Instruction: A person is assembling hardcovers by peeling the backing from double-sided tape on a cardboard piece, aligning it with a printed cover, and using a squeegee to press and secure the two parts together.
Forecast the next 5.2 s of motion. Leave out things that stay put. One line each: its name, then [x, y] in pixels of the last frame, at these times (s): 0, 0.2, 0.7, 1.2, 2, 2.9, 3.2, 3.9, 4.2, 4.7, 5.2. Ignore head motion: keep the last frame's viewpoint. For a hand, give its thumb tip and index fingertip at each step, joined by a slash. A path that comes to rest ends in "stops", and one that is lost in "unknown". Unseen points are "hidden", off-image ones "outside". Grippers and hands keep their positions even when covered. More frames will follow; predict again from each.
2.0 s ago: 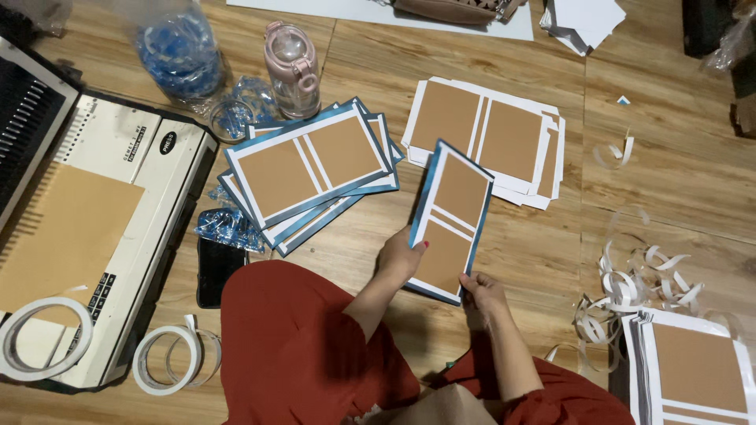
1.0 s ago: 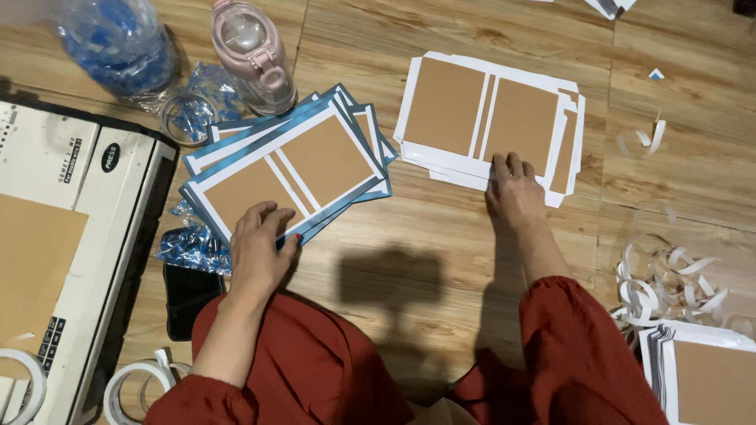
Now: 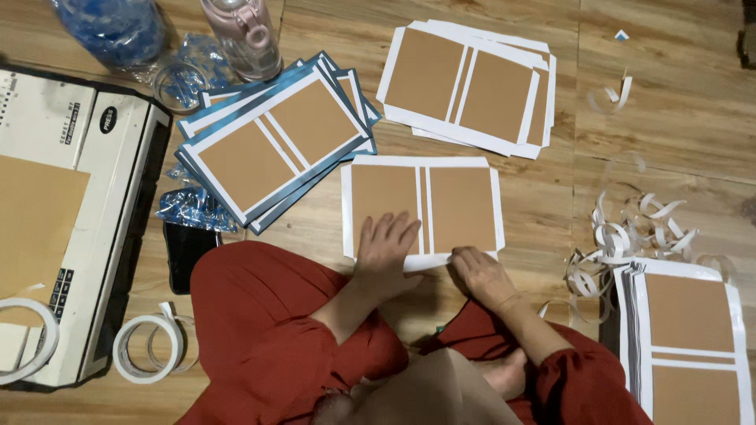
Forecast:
cardboard hardcover with white flaps: [423, 210] [425, 210] [425, 200] [423, 203] [430, 209] [429, 211] [430, 211] [430, 207] [431, 198] [430, 188] [427, 195]
white tape backing strip: hidden hidden hidden hidden [376, 258] [469, 259] [675, 268] hidden hidden hidden hidden
left hand: [425, 266]/[408, 214] [407, 246]/[407, 238] [411, 246]/[410, 230] [378, 229]/[378, 221] [376, 247]/[393, 216] [371, 247]/[391, 218] [367, 242]/[392, 216] [409, 246]/[404, 238] [407, 247]/[399, 236] [406, 242]/[400, 231] [403, 235]/[405, 211]
right hand: [454, 265]/[455, 263] [451, 265]/[455, 257] [446, 248]/[455, 219] [483, 240]/[490, 211] [385, 266]/[383, 268] [497, 258]/[499, 255] [724, 293]/[717, 284] [482, 261]/[491, 235] [449, 248]/[455, 239] [451, 238]/[474, 197] [451, 258]/[462, 216]

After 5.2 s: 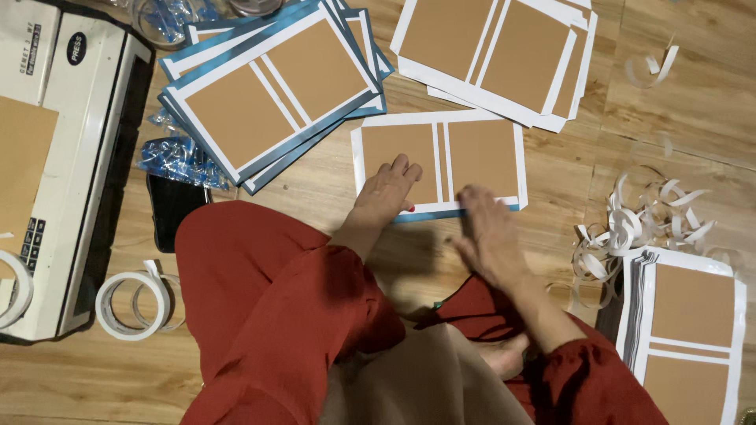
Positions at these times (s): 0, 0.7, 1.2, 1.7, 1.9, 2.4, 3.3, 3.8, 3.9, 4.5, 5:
cardboard hardcover with white flaps: [441, 164] [445, 158] [423, 158] [413, 162] [415, 165] [422, 160] [431, 157] [433, 153] [433, 154] [429, 219] [409, 241]
green squeegee: [437, 305] [437, 305] [437, 305] [437, 305] [434, 319] [387, 211] [467, 191] [561, 192] [575, 209] stops
left hand: [408, 206]/[413, 180] [413, 255]/[382, 208] [369, 205]/[371, 193] [353, 190]/[357, 195] [360, 191]/[362, 195] [368, 185]/[372, 187] [364, 188]/[384, 154] [366, 191]/[383, 155] [371, 197]/[385, 160] [423, 290]/[421, 279] [401, 286]/[397, 278]
right hand: [458, 234]/[474, 190] [497, 225]/[524, 199] [474, 309]/[475, 300] [457, 319]/[451, 296] [444, 318]/[440, 300] [395, 225]/[399, 207] [463, 208]/[466, 188] [556, 202]/[566, 193] [550, 204]/[563, 204] [457, 208]/[479, 213] [441, 213]/[466, 220]

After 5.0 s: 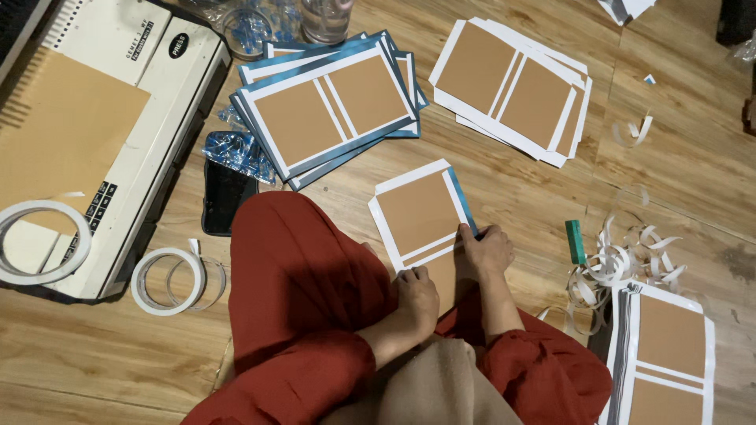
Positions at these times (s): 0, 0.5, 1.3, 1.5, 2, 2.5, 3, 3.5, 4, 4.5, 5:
cardboard hardcover with white flaps: [430, 250] [471, 204] [475, 179] [475, 181] [471, 182] [473, 180] [474, 181] [475, 186] [475, 191] [475, 194] [467, 194]
white tape backing strip: hidden hidden hidden hidden hidden [414, 208] [559, 251] [521, 242] [508, 262] [524, 281] hidden
left hand: [420, 290]/[416, 284] [410, 237]/[412, 225] [397, 197]/[412, 188] [398, 197]/[411, 190] [402, 195]/[412, 189] [400, 196]/[412, 189] [386, 207]/[412, 189] [392, 208]/[408, 194] [393, 206]/[409, 194] [388, 209]/[408, 195] [393, 220]/[405, 194]
right hand: [461, 227]/[481, 236] [510, 182]/[519, 163] [413, 213]/[414, 211] [414, 221]/[414, 216] [414, 210]/[412, 208] [417, 217]/[416, 204] [605, 253]/[606, 251] [489, 233]/[513, 225] [509, 262]/[516, 252] [528, 264]/[531, 266] [525, 236]/[528, 246]

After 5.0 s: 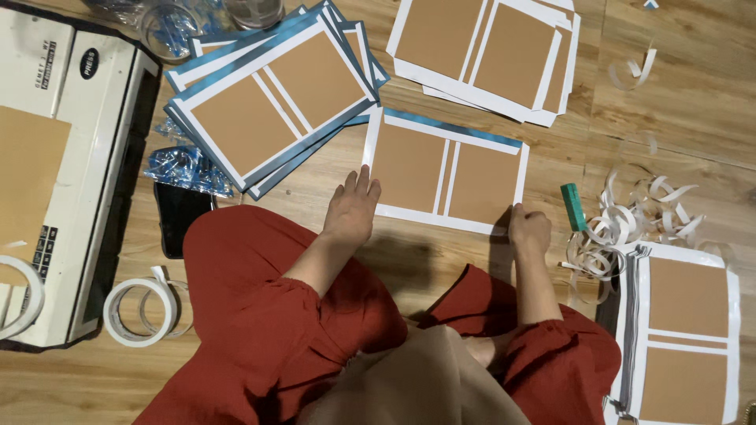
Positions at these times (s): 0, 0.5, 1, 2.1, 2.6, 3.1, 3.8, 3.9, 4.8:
left hand: [365, 215]/[374, 185] [408, 197]/[411, 184] [408, 201]/[409, 200] [411, 200]/[407, 172] [467, 225]/[444, 190] [463, 207]/[445, 185] [475, 217]/[451, 188] [463, 220]/[460, 194] [474, 214]/[468, 191]
right hand: [519, 208]/[524, 218] [508, 208]/[522, 206] [434, 227]/[445, 202] [472, 216]/[481, 192] [476, 217]/[488, 196] [485, 218]/[494, 196] [490, 205]/[495, 196] [488, 212]/[494, 200] [486, 220]/[493, 217]

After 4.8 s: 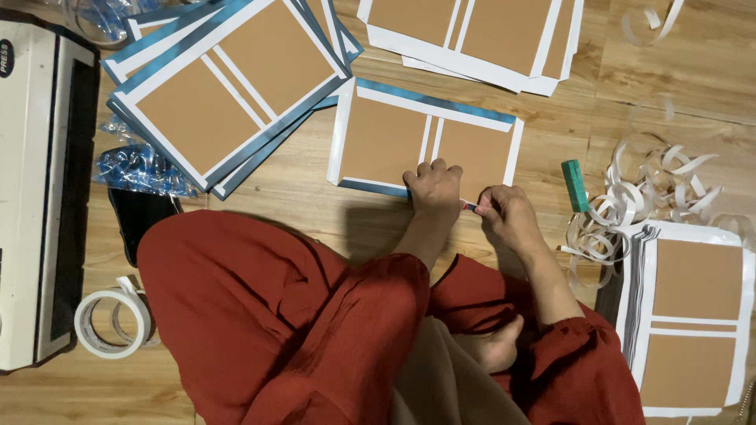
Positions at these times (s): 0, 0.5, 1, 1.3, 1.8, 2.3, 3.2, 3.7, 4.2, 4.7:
cardboard hardcover with white flaps: [429, 146] [427, 148] [427, 148] [426, 148] [438, 169] [435, 170] [435, 172] [438, 174] [440, 170] [453, 199]
green squeegee: [575, 185] [575, 185] [575, 185] [575, 185] [560, 169] [398, 213] [477, 202] [494, 205] [585, 215] [585, 215]
left hand: [461, 202]/[454, 176] [457, 196]/[454, 176] [457, 189]/[456, 172] [448, 182]/[452, 170] [351, 201]/[382, 177] [363, 196]/[379, 182] [366, 184]/[379, 179] [369, 186]/[381, 179] [377, 209]/[364, 181] [375, 217]/[346, 200]
right hand: [474, 210]/[482, 206] [480, 203]/[489, 199] [453, 235]/[476, 192] [496, 207]/[530, 182] [554, 185]/[568, 172] [399, 228]/[407, 225] [470, 218]/[475, 199] [492, 216]/[498, 195] [546, 175]/[551, 158] [470, 178]/[481, 154]

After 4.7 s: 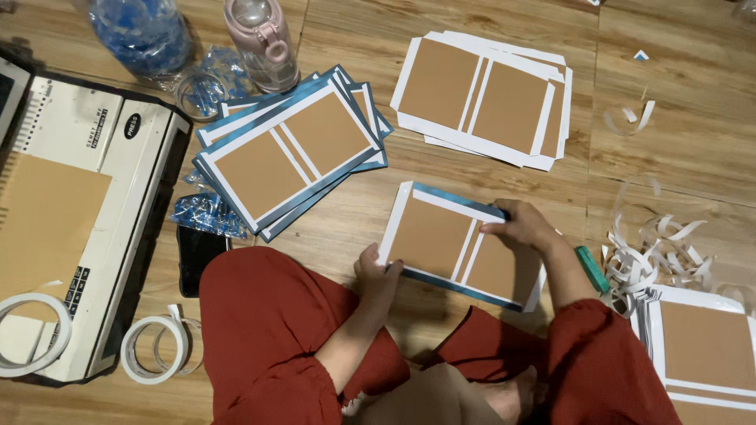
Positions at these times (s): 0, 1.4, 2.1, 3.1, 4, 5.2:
cardboard hardcover with white flaps: [468, 249] [443, 196] [437, 201] [439, 201] [434, 191] [429, 200]
green squeegee: [592, 269] [592, 269] [592, 269] [592, 269] [592, 269] [444, 265]
left hand: [399, 262]/[373, 246] [387, 242]/[400, 228] [390, 235]/[395, 233] [418, 256]/[418, 247] [423, 263]/[421, 241] [411, 249]/[425, 233]
right hand: [483, 232]/[491, 213] [404, 267]/[405, 263] [435, 282]/[435, 276] [467, 257]/[478, 254] [441, 261]/[454, 246] [439, 273]/[444, 257]

